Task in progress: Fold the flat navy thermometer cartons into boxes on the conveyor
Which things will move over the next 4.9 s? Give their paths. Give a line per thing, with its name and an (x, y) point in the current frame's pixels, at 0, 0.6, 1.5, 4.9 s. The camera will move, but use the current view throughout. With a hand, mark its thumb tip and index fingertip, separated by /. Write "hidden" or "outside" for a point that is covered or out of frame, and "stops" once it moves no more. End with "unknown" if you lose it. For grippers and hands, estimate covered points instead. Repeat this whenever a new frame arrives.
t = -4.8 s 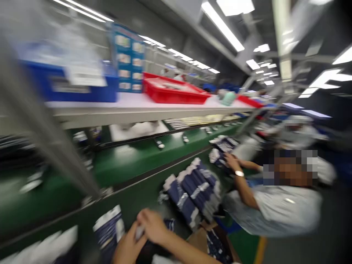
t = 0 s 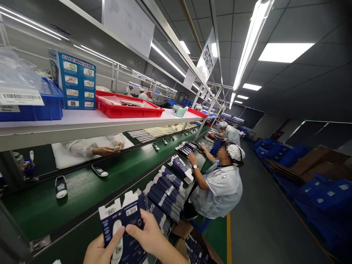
navy thermometer carton: (124, 231) (121, 231) (130, 228) outside
left hand: (122, 231)/(121, 224) (120, 235)/(123, 233) (131, 244)/(132, 244) unknown
right hand: (127, 227)/(125, 220) (124, 232)/(122, 225) (129, 233)/(143, 206) (122, 254)/(130, 235)

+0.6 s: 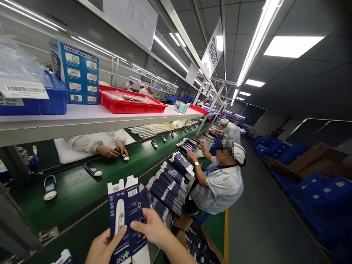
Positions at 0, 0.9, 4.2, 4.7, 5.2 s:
navy thermometer carton: (128, 224) (136, 221) (122, 258) (125, 263) outside
left hand: (127, 227)/(129, 225) (137, 236)/(137, 236) unknown
right hand: (131, 225)/(128, 218) (135, 225)/(147, 201) (129, 245)/(136, 228) unknown

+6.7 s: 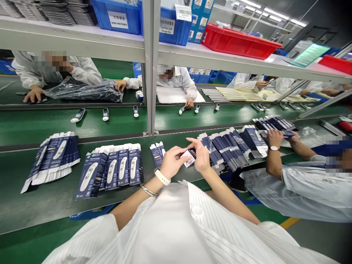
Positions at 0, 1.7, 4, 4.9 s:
navy thermometer carton: (158, 154) (159, 149) (173, 146) (176, 151)
right hand: (199, 146)/(188, 139) (167, 163)/(168, 155) (172, 139)/(178, 130) (178, 151)/(180, 140)

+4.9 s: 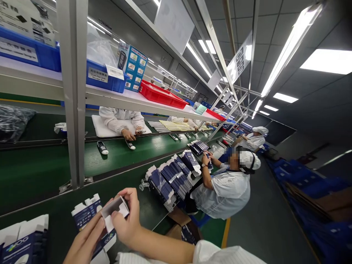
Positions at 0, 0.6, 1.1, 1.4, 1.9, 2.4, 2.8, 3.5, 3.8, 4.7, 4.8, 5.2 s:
navy thermometer carton: (114, 213) (114, 219) (86, 238) (74, 249) (72, 263) outside (81, 263) outside outside outside stops
navy thermometer carton: (89, 219) (89, 219) (89, 219) (89, 219) (89, 219) (89, 219) (89, 219) (89, 219) (93, 236) (86, 230) (99, 233) (119, 232)
left hand: (101, 218)/(105, 207) (112, 216)/(112, 203) (106, 214)/(113, 210) (113, 229)/(116, 214) (114, 229)/(112, 220) (113, 226)/(113, 221) (114, 226)/(115, 218) outside outside unknown
right hand: (116, 218)/(119, 198) (118, 212)/(120, 196) (116, 211)/(121, 194) (121, 207)/(118, 192) (119, 215)/(103, 219) (121, 212)/(106, 217) (122, 209)/(107, 216) (79, 222)/(81, 215) (86, 255)/(102, 223) (97, 263)/(104, 256) outside/(101, 249) (110, 238)/(114, 223)

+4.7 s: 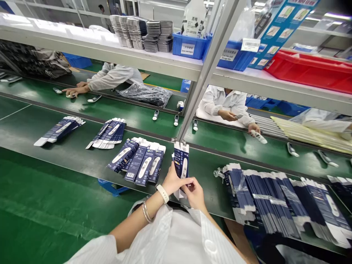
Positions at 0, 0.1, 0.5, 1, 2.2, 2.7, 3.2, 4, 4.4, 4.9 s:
navy thermometer carton: (181, 164) (187, 171) (200, 181) (210, 171) (197, 175) (208, 173) (207, 171) (197, 170) (196, 176) (108, 143)
right hand: (182, 184)/(185, 185) (184, 192)/(186, 180) (196, 177)/(198, 172) (219, 174)/(218, 158) (207, 169)/(208, 162) (203, 170)/(207, 162) (207, 167)/(202, 157) (209, 164)/(200, 158) (205, 163)/(195, 157) (174, 159)/(175, 157)

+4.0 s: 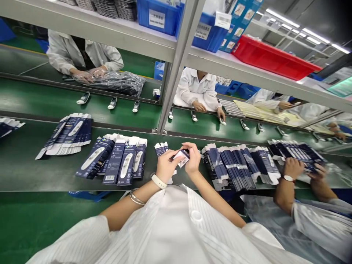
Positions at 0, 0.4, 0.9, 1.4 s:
navy thermometer carton: (181, 158) (182, 163) (65, 147) (88, 158)
left hand: (182, 157)/(182, 152) (184, 170)/(180, 149) (66, 169)/(46, 170) (73, 171)/(75, 172)
right hand: (192, 149)/(183, 146) (188, 149)/(178, 145) (157, 151)/(157, 148) (130, 169)/(131, 163)

